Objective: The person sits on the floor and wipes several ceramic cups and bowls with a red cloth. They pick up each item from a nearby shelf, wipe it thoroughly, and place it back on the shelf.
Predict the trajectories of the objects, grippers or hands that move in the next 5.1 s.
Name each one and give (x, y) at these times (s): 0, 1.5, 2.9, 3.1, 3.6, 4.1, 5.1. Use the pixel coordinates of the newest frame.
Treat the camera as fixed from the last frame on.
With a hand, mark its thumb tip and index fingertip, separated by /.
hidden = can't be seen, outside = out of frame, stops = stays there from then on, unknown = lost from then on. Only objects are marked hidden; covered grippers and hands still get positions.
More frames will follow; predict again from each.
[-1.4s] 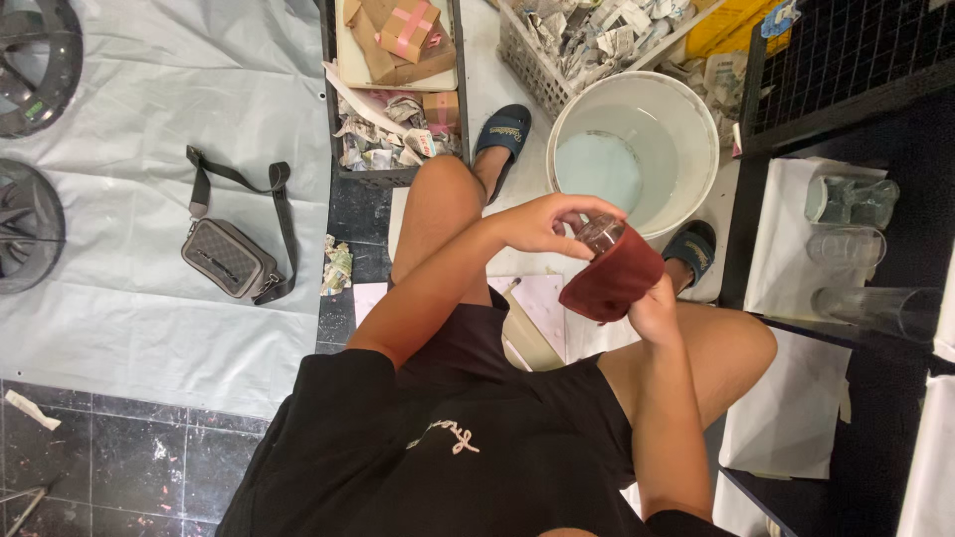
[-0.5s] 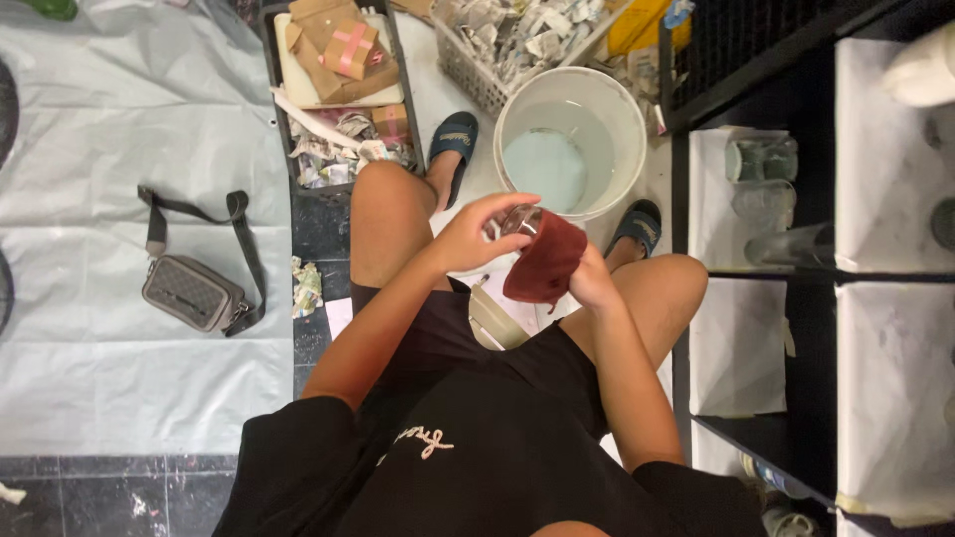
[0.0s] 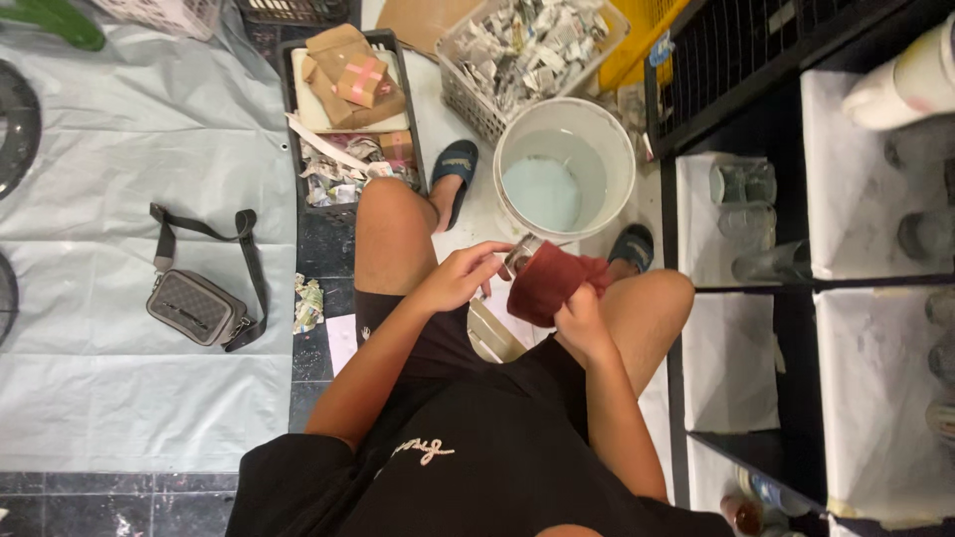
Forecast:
red cloth: (552, 283) (538, 313) (538, 255) (546, 254) (535, 258) (627, 254) (535, 291)
clear glass with blue print: (524, 257) (509, 276) (524, 250) (521, 237) (520, 258) (531, 234) (533, 267)
left hand: (497, 263)/(511, 249) (498, 261)/(508, 247) (516, 227)/(532, 228) (527, 239)/(526, 228) (520, 238)/(538, 244) (499, 206)/(523, 236) (532, 237)/(526, 245)
right hand: (554, 294)/(541, 273) (549, 296)/(537, 279) (507, 264)/(546, 218) (539, 261)/(547, 232) (524, 260)/(546, 230) (659, 276)/(645, 246) (515, 309)/(516, 266)

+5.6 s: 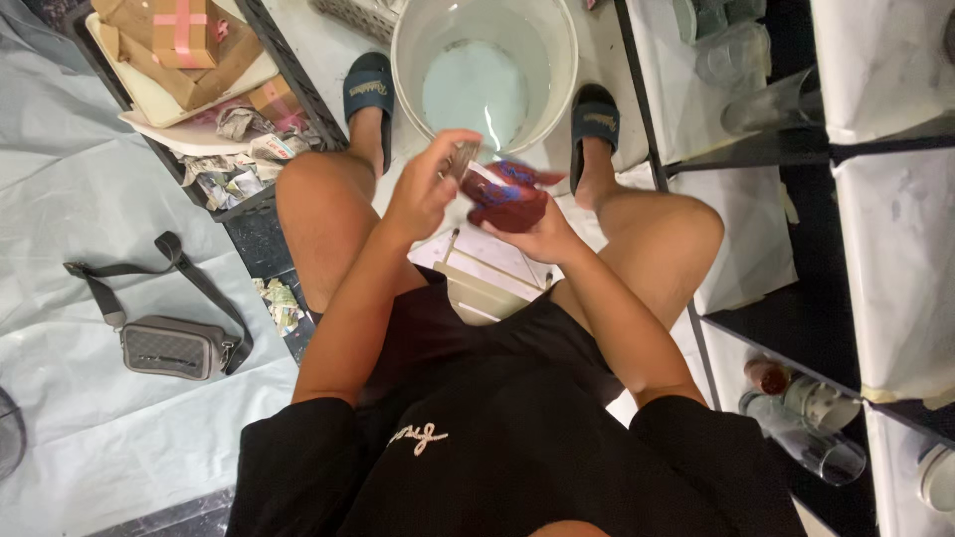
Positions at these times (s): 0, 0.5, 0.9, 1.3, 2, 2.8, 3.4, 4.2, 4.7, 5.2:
red cloth: (510, 200) (520, 200) (522, 215) (517, 206) (510, 213) (730, 301) (774, 402) (768, 361) (760, 307) (782, 266)
clear glass with blue print: (489, 179) (498, 189) (498, 194) (493, 184) (484, 200) (633, 206) outside outside outside outside
left hand: (461, 177)/(471, 144) (471, 170)/(473, 177) (480, 221)/(489, 166) (475, 209)/(488, 147) (465, 208)/(482, 166) (600, 242)/(643, 169) (945, 351)/outside outside outside outside
right hand: (490, 228)/(486, 178) (497, 233)/(488, 199) (504, 242)/(493, 197) (491, 235)/(486, 186) (495, 244)/(486, 203) (715, 325)/(746, 288) (745, 407)/(770, 397) (739, 372)/(772, 362) (791, 346)/(796, 300) (814, 297)/(807, 245)

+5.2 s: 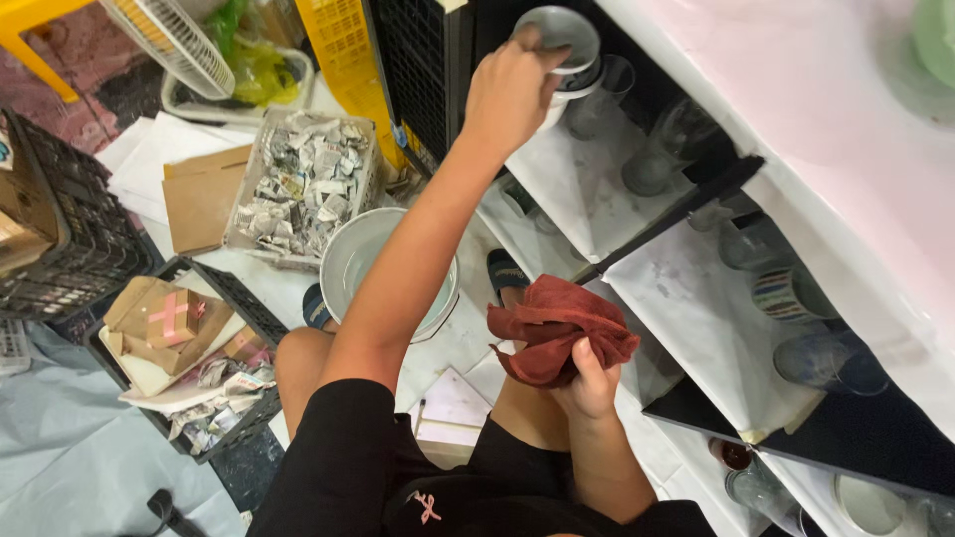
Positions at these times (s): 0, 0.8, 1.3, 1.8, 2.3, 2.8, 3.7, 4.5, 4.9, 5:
red cloth: (560, 331) (514, 332) (447, 315) (384, 288) (368, 363) (421, 318) (364, 333) (318, 344) (330, 363) (335, 368)
blue and white ceramic lid: (557, 39) (409, 154) (357, 267) (359, 280) (369, 324) (370, 336) (337, 312) hidden hidden hidden
left hand: (553, 83)/(564, 54) (411, 194)/(413, 185) (362, 273)/(360, 271) (370, 292)/(371, 287) (363, 299)/(373, 288) (366, 321)/(374, 311) (332, 311)/(388, 295) (333, 317)/(351, 285) (362, 346)/(356, 328) (358, 357)/(351, 340)
right hand: (584, 346)/(573, 311) (532, 348)/(533, 310) (454, 314)/(443, 298) (402, 294)/(379, 254) (378, 321)/(351, 288) (409, 335)/(409, 311) (378, 383)/(361, 361) (340, 365)/(302, 326) (345, 327)/(327, 302) (347, 314)/(333, 301)

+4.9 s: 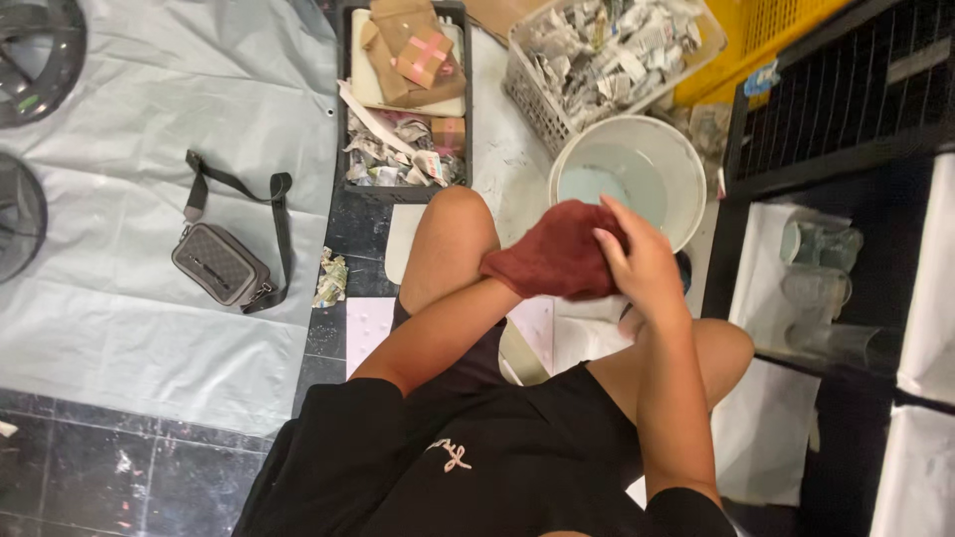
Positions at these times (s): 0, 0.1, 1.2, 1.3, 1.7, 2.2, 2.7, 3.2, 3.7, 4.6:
red cloth: (563, 252) (566, 261) (644, 255) (643, 259) (612, 248) (611, 229) (616, 233) (618, 229) (608, 249) (607, 258)
left hand: (613, 270)/(618, 248) (609, 279)/(611, 257) (579, 191)/(584, 178) (602, 233)/(603, 210) (605, 231)/(600, 226) (602, 219)/(601, 215) (604, 223)/(601, 220) (603, 221)/(600, 218) (602, 239)/(606, 220) (604, 253)/(593, 242)
right hand: (602, 235)/(610, 199) (617, 227)/(617, 204) (682, 259)/(677, 254) (664, 257)/(671, 248) (623, 268)/(643, 252) outside/(720, 494) outside (677, 303)/(692, 262) (622, 252)/(626, 241) (615, 264)/(622, 254)

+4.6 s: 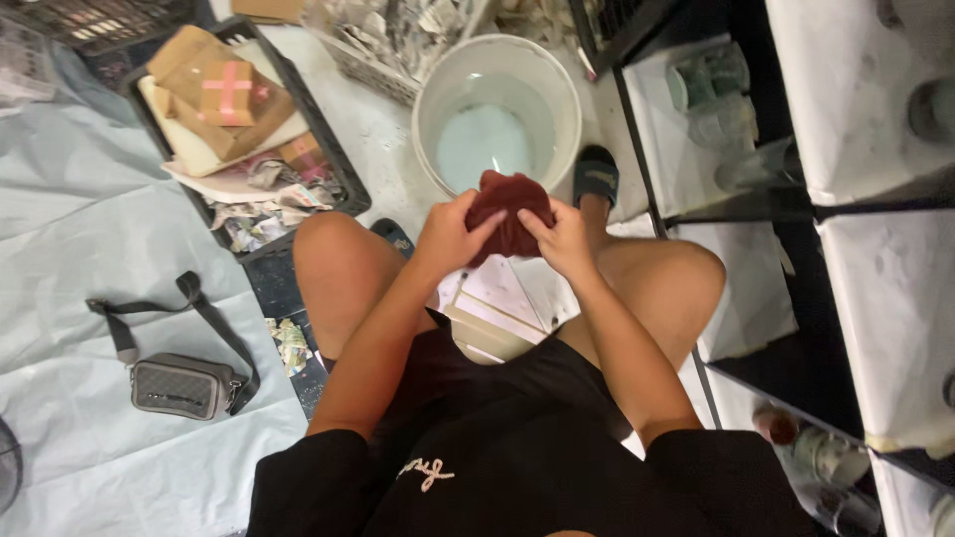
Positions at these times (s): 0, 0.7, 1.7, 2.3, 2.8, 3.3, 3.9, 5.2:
red cloth: (507, 213) (479, 185) (505, 207) (503, 210) (492, 192) (487, 213) (500, 211) (502, 211)
left hand: (497, 214)/(485, 208) (466, 184)/(473, 192) (481, 210)/(484, 193) (471, 222)/(475, 212) (471, 195)/(470, 187) (468, 194)/(461, 206) (470, 185)/(460, 195) (492, 209)/(462, 215)
right hand: (521, 213)/(523, 199) (524, 210)/(530, 180) (520, 217)/(549, 191) (525, 211)/(526, 196) (510, 215)/(515, 196) (530, 200)/(556, 160) (537, 197)/(527, 188) (525, 213)/(521, 199)

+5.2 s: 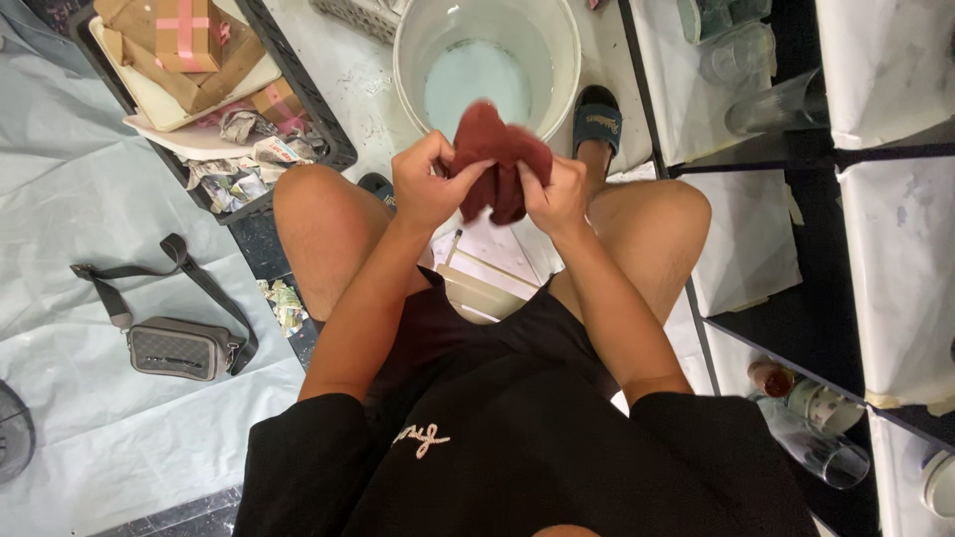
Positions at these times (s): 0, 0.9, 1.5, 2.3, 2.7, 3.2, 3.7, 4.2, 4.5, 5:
red cloth: (497, 160) (524, 139) (499, 159) (451, 130) (488, 138) (494, 133) (502, 145) (505, 155) (506, 146) (585, 198)
blue and white ceramic lid: hidden hidden hidden hidden hidden hidden (476, 177) (486, 169) (523, 177) (582, 189)
left hand: (486, 157)/(453, 165) (486, 164)/(472, 161) (436, 124)/(423, 145) (420, 117)/(429, 108) (460, 142)/(473, 127) (474, 154)/(478, 137) (488, 180)/(488, 135) (485, 167)/(489, 147) (489, 161)/(496, 132) (570, 184)/(563, 180)
right hand: (522, 160)/(518, 145) (536, 144)/(536, 135) (535, 153)/(530, 145) (492, 179)/(497, 154) (545, 135)/(546, 124) (509, 167)/(512, 121) (510, 167)/(516, 154) (526, 162)/(552, 170) (543, 170)/(540, 147) (605, 207)/(630, 211)

